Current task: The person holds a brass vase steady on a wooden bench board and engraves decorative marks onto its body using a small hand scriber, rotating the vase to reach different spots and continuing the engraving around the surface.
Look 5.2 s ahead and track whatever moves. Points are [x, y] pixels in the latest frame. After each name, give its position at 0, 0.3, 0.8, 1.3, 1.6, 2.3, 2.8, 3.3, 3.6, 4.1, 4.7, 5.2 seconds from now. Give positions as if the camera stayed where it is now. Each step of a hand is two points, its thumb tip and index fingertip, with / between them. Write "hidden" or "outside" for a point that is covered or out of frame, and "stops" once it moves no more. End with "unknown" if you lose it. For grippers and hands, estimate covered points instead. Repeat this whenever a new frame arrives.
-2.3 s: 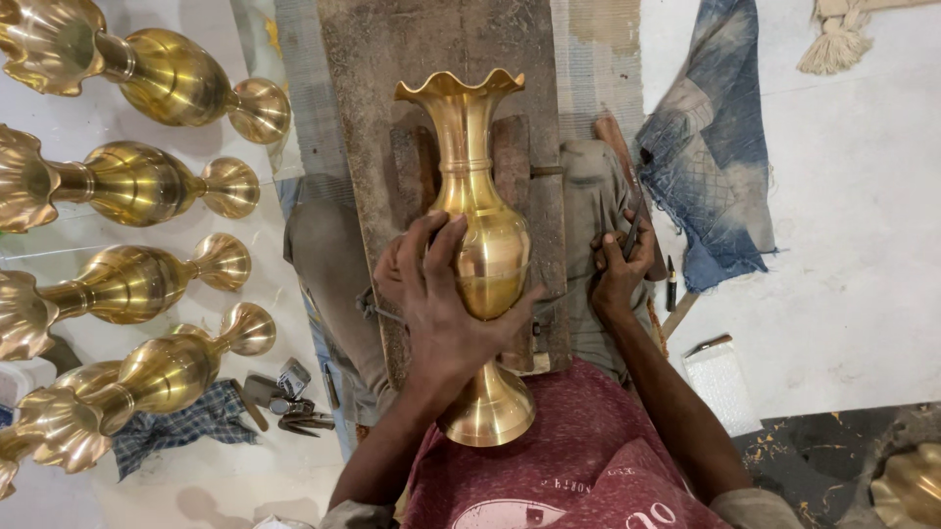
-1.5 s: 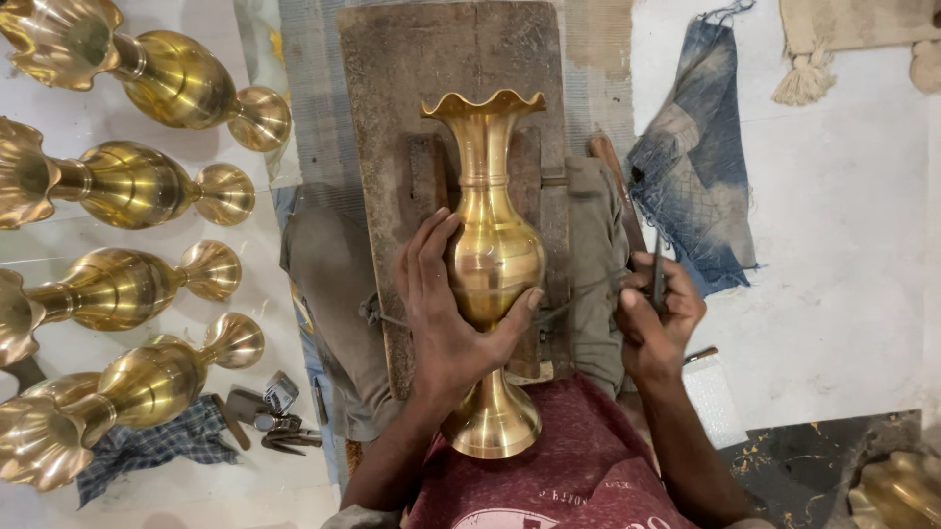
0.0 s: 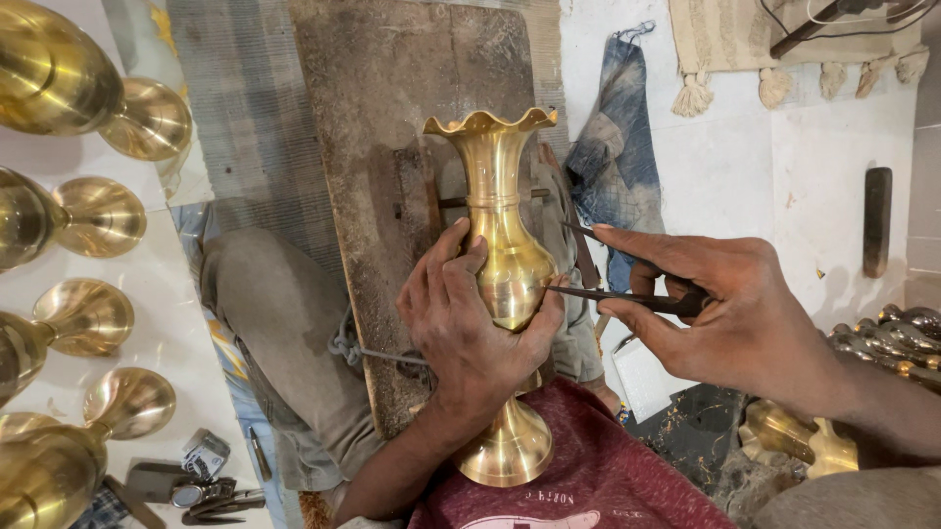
dark metal divider compass: [640, 285] [617, 289] [613, 324] [625, 281] [626, 273] [627, 267] [606, 313] [605, 313] [606, 311] [595, 261] [615, 302] [622, 272]
left hand: [546, 293]/[478, 251] [542, 347]/[485, 243] [528, 370]/[491, 246] [555, 306]/[483, 242] [547, 287]/[480, 243] [551, 283]/[481, 243] [542, 364]/[491, 245] [541, 356]/[492, 247] [541, 355]/[490, 244] [541, 353]/[482, 243] [540, 343]/[474, 243] [544, 350]/[478, 246]
right hand: [613, 321]/[595, 237] [619, 309]/[581, 257] [601, 340]/[620, 314] [615, 310]/[580, 254] [623, 302]/[574, 235] [625, 296]/[572, 226] [609, 300]/[617, 302] [624, 293]/[600, 302] [611, 317]/[588, 307] [644, 292]/[626, 300] [651, 275]/[616, 245] [639, 281]/[609, 290]

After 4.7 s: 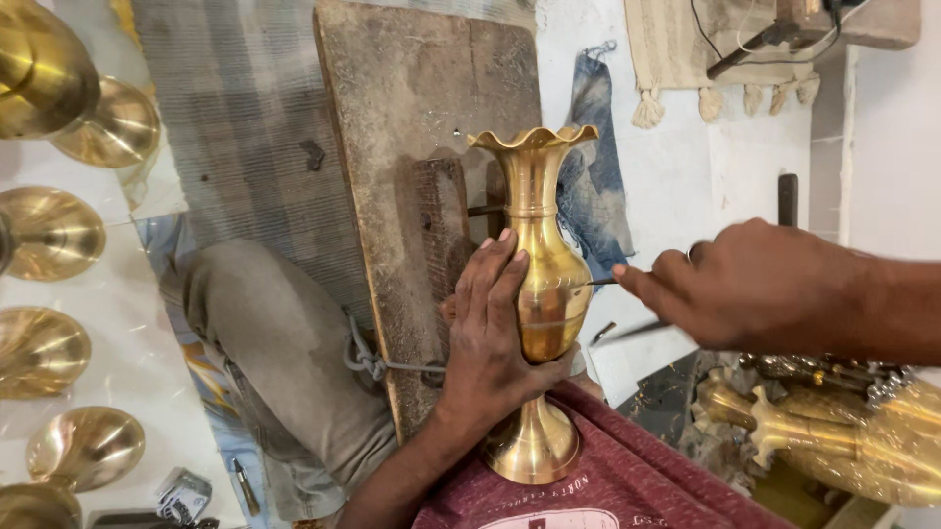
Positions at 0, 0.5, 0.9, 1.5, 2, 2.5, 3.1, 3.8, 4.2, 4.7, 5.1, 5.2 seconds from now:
dark metal divider compass: [640, 304] [647, 278] [647, 306] [599, 308] [596, 305] [601, 309] [617, 316] [613, 335] [619, 324] [600, 297] [583, 285] [582, 250]
left hand: [572, 345]/[520, 255] [575, 352]/[524, 257] [574, 353]/[520, 257] [570, 354]/[521, 256] [567, 353]/[524, 256] [569, 350]/[525, 254] [567, 351]/[522, 256] [579, 365]/[517, 262] [565, 361]/[519, 261] [564, 350]/[523, 257] stops
right hand: [674, 278]/[636, 253] [665, 284]/[634, 293] [681, 284]/[636, 271] [628, 362]/[627, 336] [618, 347]/[601, 332] [627, 350]/[610, 321] [655, 347]/[604, 321] [633, 372]/[620, 355] [644, 341]/[627, 340] [613, 317]/[667, 298] [598, 264]/[638, 230] [596, 252]/[634, 219]

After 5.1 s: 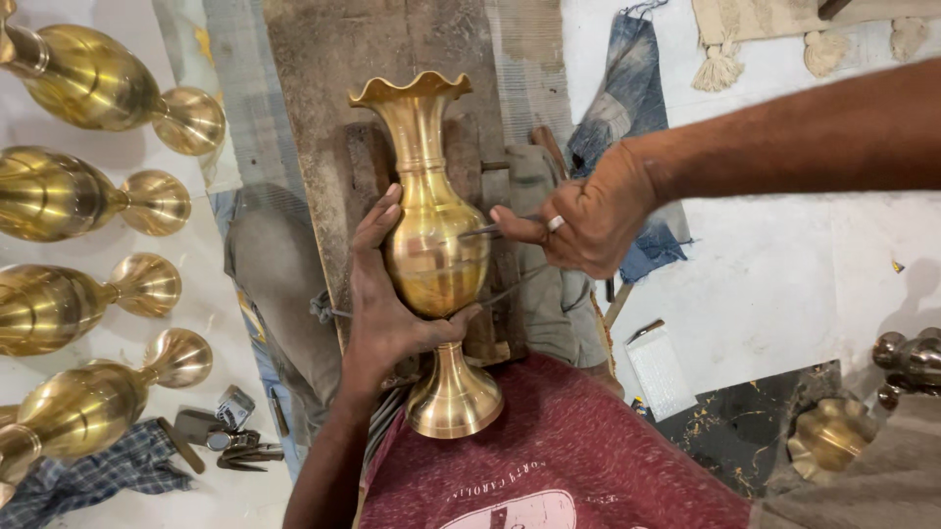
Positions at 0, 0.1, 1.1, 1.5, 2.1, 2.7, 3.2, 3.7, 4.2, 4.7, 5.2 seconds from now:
brass vase with fluted rim: [437, 253] [436, 252] [427, 260] [414, 262] [429, 261] [429, 263] [437, 264] [436, 265] [428, 273] stops
dark metal divider compass: [518, 250] [511, 211] [630, 247] [684, 301] [688, 327] [676, 316] [665, 307] stops
small wooden-handled scriber: [644, 331] [644, 331] [644, 331] [644, 331] [644, 331] [669, 311] [521, 282] [528, 284] [518, 286] [531, 304] [520, 318]
left hand: [475, 311]/[396, 207] [474, 310]/[395, 206] [431, 325]/[368, 223] [362, 298]/[355, 263] [442, 327]/[353, 255] [476, 313]/[370, 241] [480, 316]/[377, 248] [475, 327]/[367, 248] [470, 334]/[366, 255] [474, 331]/[365, 260] [479, 332]/[364, 256]
right hand: [551, 231]/[586, 190] [548, 218]/[579, 178] [606, 249]/[633, 224] [665, 290]/[683, 282] [678, 315]/[702, 318] [645, 284]/[643, 273] [521, 282]/[514, 271] [520, 285]/[520, 274] [508, 273]/[515, 280] [509, 281]/[515, 280] [499, 297]/[505, 293]

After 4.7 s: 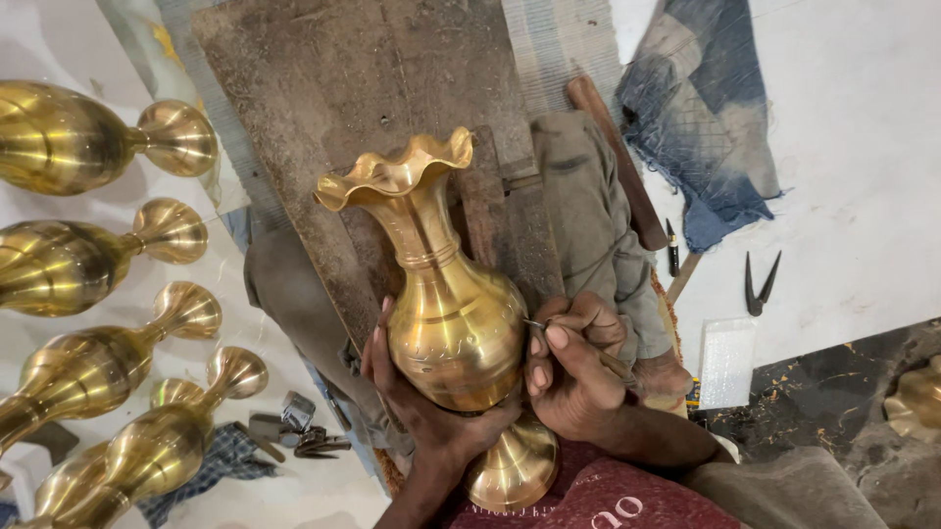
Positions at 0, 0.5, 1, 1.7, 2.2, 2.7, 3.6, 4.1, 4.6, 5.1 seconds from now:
brass vase with fluted rim: [456, 332] [457, 332] [459, 331] [464, 331] [464, 331] [471, 326] [473, 326] [476, 327] [478, 326] [472, 332]
small wooden-handled scriber: [588, 350] [577, 366] [580, 369] [577, 381] [576, 386] [585, 390] [589, 391] [560, 419] [554, 427] [547, 442]
left hand: [522, 380]/[382, 333] [528, 387]/[380, 330] [518, 382]/[383, 328] [527, 378]/[388, 328] [531, 380]/[387, 330] [540, 380]/[387, 329] [540, 387]/[383, 332] stops
right hand: [558, 330]/[566, 329] [548, 352]/[555, 346] [552, 342]/[562, 350] [551, 351]/[561, 354] [548, 351]/[558, 358] [551, 348]/[550, 358] [555, 340]/[571, 356] [517, 389]/[554, 395] [517, 377]/[549, 391] [504, 403]/[537, 413]

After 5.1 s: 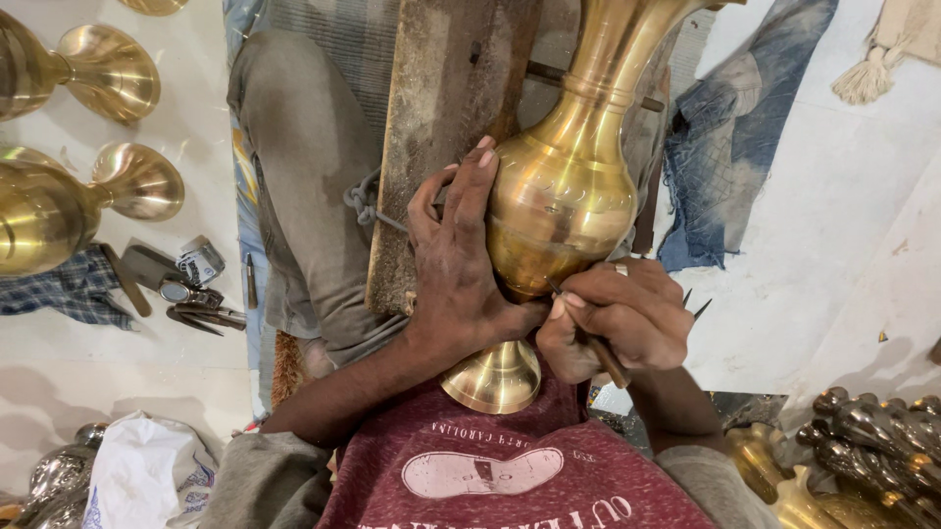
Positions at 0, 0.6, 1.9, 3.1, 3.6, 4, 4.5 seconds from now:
brass vase with fluted rim: [559, 209] [546, 209] [526, 210] [548, 210] [556, 203] stops
small wooden-handled scriber: [593, 338] [660, 285] [611, 305] [610, 321] [606, 332] stops
left hand: [570, 296]/[482, 158] [553, 297]/[477, 160] [552, 291]/[471, 166] [569, 298]/[480, 160] stops
right hand: [552, 293]/[579, 314] [647, 268]/[654, 263] [594, 268]/[600, 273] [591, 258]/[598, 278] [580, 282]/[599, 306] [568, 285]/[595, 311] [569, 289]/[601, 317]

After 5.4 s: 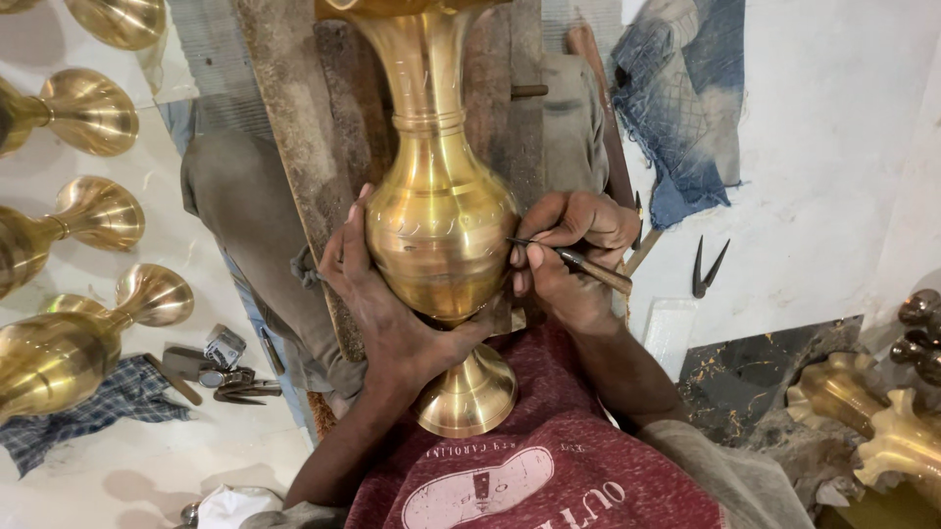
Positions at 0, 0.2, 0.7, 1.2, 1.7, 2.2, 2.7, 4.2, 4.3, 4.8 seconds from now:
small wooden-handled scriber: [576, 263] [576, 264] [570, 290] [565, 298] [557, 321] [538, 342] [540, 345] [572, 291] [571, 293] [558, 316]
right hand: [531, 240]/[550, 245] [526, 239]/[547, 249] [519, 257]/[546, 268] [515, 277]/[539, 274] [546, 302]/[537, 294] [521, 333]/[511, 308] [526, 354]/[510, 316] [541, 261]/[555, 271] [535, 262]/[555, 271] [517, 257]/[538, 273]

